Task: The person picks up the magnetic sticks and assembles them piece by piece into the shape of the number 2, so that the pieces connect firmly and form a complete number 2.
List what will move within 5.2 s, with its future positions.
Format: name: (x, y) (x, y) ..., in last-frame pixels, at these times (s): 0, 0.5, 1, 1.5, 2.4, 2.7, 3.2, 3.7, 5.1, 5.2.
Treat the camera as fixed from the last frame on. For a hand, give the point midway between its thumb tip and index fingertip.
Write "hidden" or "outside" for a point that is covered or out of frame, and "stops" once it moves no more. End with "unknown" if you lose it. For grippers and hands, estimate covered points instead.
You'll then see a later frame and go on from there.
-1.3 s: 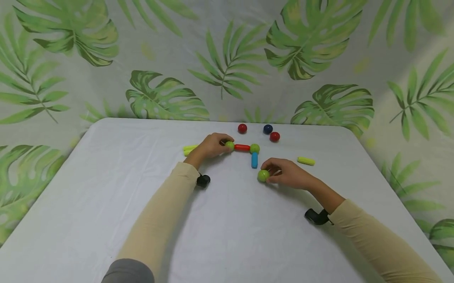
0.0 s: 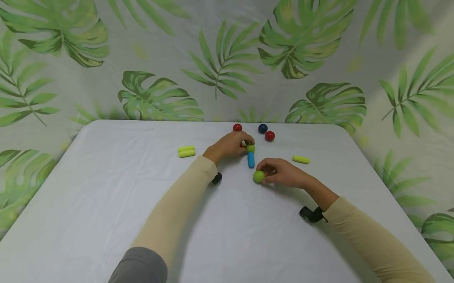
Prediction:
green magnetic ball: (259, 177) (258, 175) (255, 172) stops
left hand: (253, 148) (253, 147) (253, 146) (253, 147) (249, 141) (230, 140) (207, 155) (195, 158) (210, 141) (214, 140)
right hand: (262, 175) (262, 174) (259, 170) (258, 169) stops

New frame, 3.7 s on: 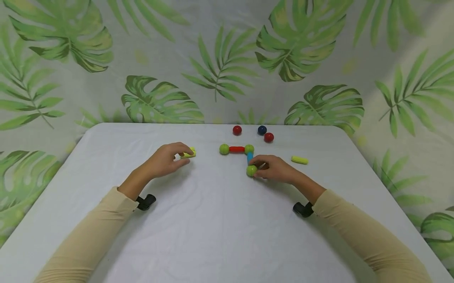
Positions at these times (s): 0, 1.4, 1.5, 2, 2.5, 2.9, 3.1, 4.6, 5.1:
yellow magnetic stick: (188, 156) hidden hidden hidden hidden (188, 158) (189, 159) (208, 164) (228, 169)
left hand: (195, 158) (210, 142) (213, 141) (211, 146) (198, 154) (193, 160) (194, 161) (214, 164) (234, 170)

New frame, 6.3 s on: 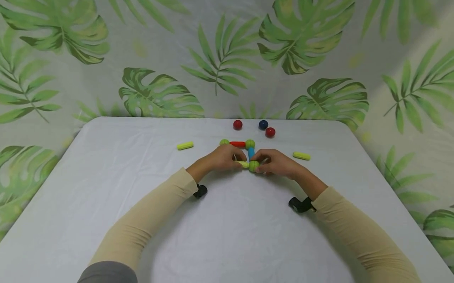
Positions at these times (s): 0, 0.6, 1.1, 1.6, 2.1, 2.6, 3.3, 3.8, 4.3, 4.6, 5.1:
red magnetic ball: (238, 125) (238, 125) (238, 125) (238, 125) (238, 125) (234, 128) (233, 131) (230, 129) (213, 138) (205, 153) (203, 160)
left hand: (247, 165) (246, 166) (245, 167) (240, 140) (241, 127) (239, 128) (237, 131) (234, 129) (219, 139) (210, 153) (207, 161)

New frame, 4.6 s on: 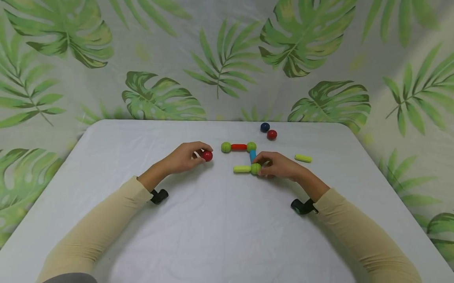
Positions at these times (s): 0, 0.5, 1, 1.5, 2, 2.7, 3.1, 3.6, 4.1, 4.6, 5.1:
red magnetic ball: (207, 156) (204, 163) (208, 168) (210, 171) (218, 170) (228, 170) stops
left hand: (212, 155) (209, 163) (212, 169) (214, 170) (222, 169) (231, 169) (232, 170) (231, 170) (231, 170) (230, 167) (212, 159)
right hand: (258, 168) (258, 168) (258, 168) (258, 168) (258, 167) (258, 167) (258, 167) (258, 167) (258, 167) (258, 166) (251, 162)

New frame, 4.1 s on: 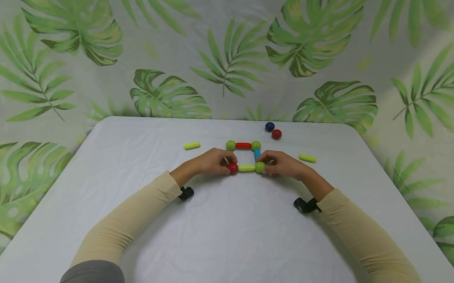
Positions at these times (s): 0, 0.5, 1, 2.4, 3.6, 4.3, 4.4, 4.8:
yellow magnetic stick: (192, 145) (192, 145) hidden (195, 145) (202, 171) (218, 176) (218, 176) (224, 175)
left hand: (236, 168) (235, 165) (217, 157) (200, 145) (208, 169) (223, 172) (223, 172) (228, 171)

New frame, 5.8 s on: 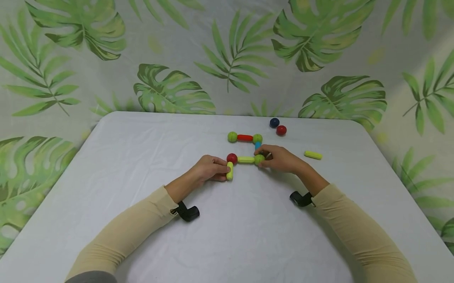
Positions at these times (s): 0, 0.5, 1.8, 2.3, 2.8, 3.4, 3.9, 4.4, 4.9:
left hand: (234, 168) (234, 169) (220, 181) (225, 168) (236, 162) stops
right hand: (259, 159) (259, 160) (259, 159) (259, 159) (260, 160) (259, 159) (259, 157) (260, 155) (297, 155)

